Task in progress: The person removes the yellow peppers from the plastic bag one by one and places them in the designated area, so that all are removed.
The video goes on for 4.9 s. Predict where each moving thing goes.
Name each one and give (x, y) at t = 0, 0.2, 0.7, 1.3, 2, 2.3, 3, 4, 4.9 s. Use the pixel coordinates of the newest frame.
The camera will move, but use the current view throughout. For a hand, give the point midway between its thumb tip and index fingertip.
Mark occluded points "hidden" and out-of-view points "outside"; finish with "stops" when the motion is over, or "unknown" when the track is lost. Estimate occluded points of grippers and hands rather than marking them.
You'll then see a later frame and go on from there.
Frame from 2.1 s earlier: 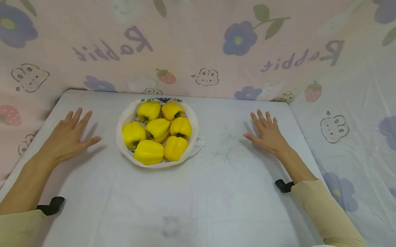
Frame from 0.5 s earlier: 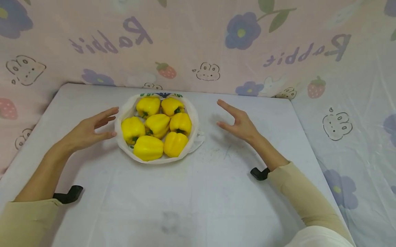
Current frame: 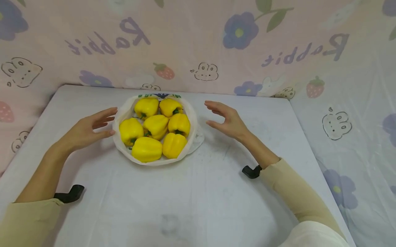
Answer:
yellow bell pepper: (179, 124) (179, 124) (179, 124) (179, 124) (178, 124) (179, 124) (182, 117) (205, 105) (217, 99)
left hand: (116, 121) (118, 122) (121, 121) stops
right hand: (208, 113) (203, 115) (191, 115) (182, 118) (179, 121) (179, 122) (184, 114) (207, 102) (221, 96)

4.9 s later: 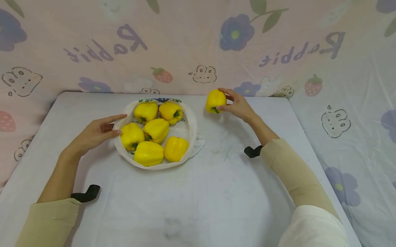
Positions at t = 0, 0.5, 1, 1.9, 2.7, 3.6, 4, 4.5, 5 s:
right hand: (219, 97) (224, 96) (225, 97) (226, 94) (226, 95) (212, 110) (205, 120) (193, 130) (183, 139)

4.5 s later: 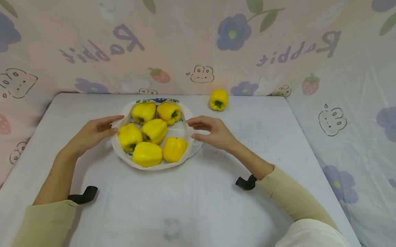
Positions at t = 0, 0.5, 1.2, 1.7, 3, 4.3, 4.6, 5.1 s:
yellow bell pepper: (174, 150) (174, 150) (174, 150) (173, 149) (173, 141) (202, 108) (209, 104) (222, 96)
right hand: (191, 130) (181, 139) (172, 147) (167, 148) (168, 141) (199, 105) (207, 101) (221, 93)

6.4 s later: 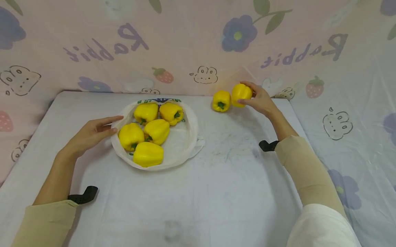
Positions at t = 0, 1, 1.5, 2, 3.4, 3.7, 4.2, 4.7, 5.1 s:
right hand: (242, 91) (241, 97) (241, 96) (240, 91) (196, 92) (183, 95) (173, 101) (170, 108) (170, 111)

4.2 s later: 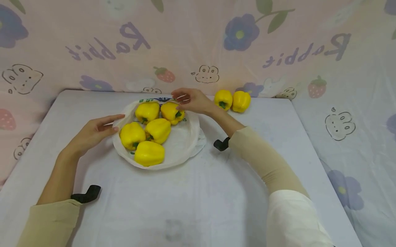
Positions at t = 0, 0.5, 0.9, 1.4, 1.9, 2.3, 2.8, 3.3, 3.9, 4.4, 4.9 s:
yellow bell pepper: (173, 113) (173, 113) (173, 115) (172, 115) (173, 112) (179, 106) (191, 103) (211, 96) (230, 92) (244, 90) (258, 94)
right hand: (174, 101) (171, 107) (171, 110) (171, 111) (173, 107) (180, 100) (191, 98) (211, 91) (231, 87) (246, 85) (260, 87)

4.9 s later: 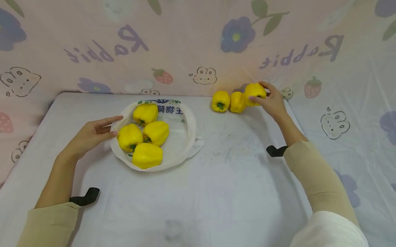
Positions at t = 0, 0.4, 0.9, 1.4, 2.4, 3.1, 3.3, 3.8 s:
yellow bell pepper: (255, 95) (257, 99) (258, 102) (256, 103) stops
right hand: (257, 88) (260, 92) (260, 96) (257, 97) (260, 95) (250, 92) (245, 94) (230, 100)

